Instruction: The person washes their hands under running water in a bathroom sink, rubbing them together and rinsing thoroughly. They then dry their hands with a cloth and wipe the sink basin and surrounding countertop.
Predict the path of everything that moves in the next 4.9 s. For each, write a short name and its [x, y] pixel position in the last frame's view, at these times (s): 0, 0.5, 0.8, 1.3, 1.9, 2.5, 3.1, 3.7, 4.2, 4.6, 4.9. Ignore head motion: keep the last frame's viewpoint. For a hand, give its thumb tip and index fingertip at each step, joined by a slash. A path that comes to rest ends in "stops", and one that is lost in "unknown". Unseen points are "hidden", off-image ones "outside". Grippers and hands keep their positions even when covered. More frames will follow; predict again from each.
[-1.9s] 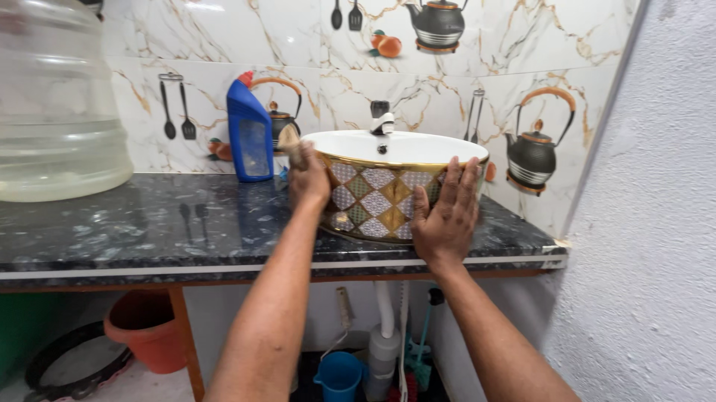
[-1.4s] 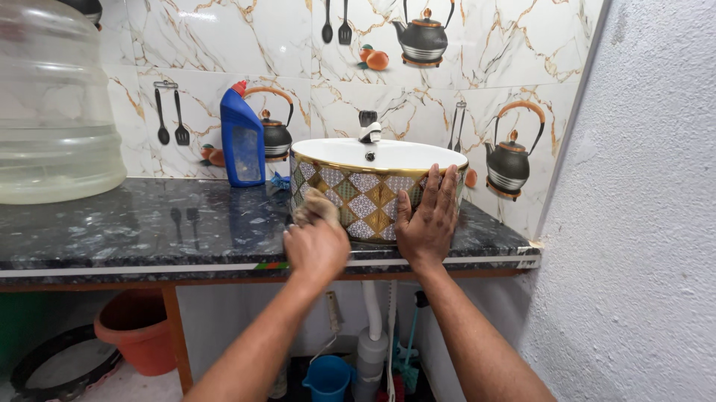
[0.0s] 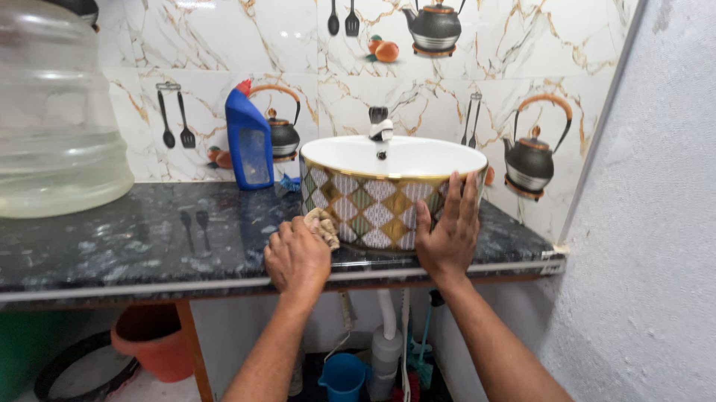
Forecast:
beige cloth: [322, 227] [334, 169] [297, 124] [328, 99] [279, 98] [260, 81] [260, 119] [250, 116] [282, 102] [271, 110] [256, 97]
left hand: [314, 229]/[304, 224] [314, 201]/[324, 207] [282, 182]/[289, 186] [353, 183]/[316, 189] [293, 160]/[298, 180] [284, 151]/[291, 163] [289, 186]/[294, 199] [294, 195]/[289, 195] [308, 159]/[319, 168] [295, 166]/[311, 182] [288, 168]/[299, 175]
right hand: [420, 203]/[457, 172] [419, 175]/[427, 176] [416, 179]/[427, 182] [409, 180]/[407, 183] [337, 160]/[343, 168] [320, 168]/[333, 184] [324, 162]/[337, 180] [330, 171]/[340, 186] [331, 172]/[339, 187] [333, 172]/[341, 188] [336, 175]/[343, 189]

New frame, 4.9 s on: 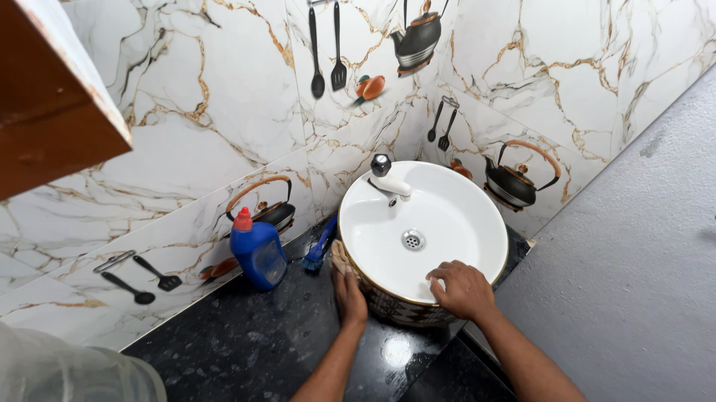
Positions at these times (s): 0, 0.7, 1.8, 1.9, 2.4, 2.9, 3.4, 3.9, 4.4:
beige cloth: [339, 257] [332, 254] [315, 312] [315, 312] [315, 312] [315, 312] [370, 330] [501, 320] [527, 265]
blue cleaner bottle with red cap: [258, 252] [258, 252] [258, 252] [258, 252] [251, 253] [211, 279] stops
blue scrub brush: [319, 247] [319, 247] [308, 259] [303, 272] [249, 308] [223, 322] stops
left hand: [348, 266]/[340, 251] [345, 267]/[341, 260] [301, 285]/[291, 269] [290, 298]/[281, 280] [229, 331]/[223, 313] [206, 347]/[200, 322] [244, 333]/[243, 312] [406, 295]/[410, 282] [477, 270]/[468, 255]
right hand: [434, 282]/[433, 282] [435, 282]/[434, 283] [434, 278]/[432, 277] [426, 275]/[422, 267] [236, 283]/[266, 216] [196, 312]/[222, 242] [328, 332]/[328, 306] [524, 292]/[515, 290] [508, 257]/[503, 243]

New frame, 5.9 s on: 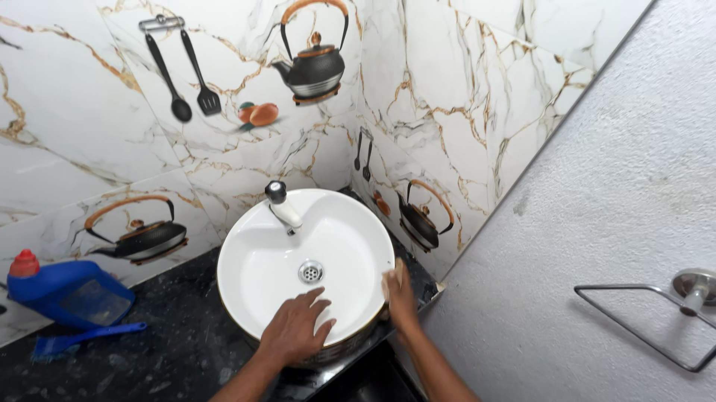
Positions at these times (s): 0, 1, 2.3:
beige cloth: [388, 284] [356, 192] [360, 278]
left hand: [330, 324]/[326, 304] [317, 309]/[307, 299] [316, 313]/[305, 301]
right hand: [393, 271]/[400, 262] [343, 206]/[342, 201] [361, 251]/[356, 253]

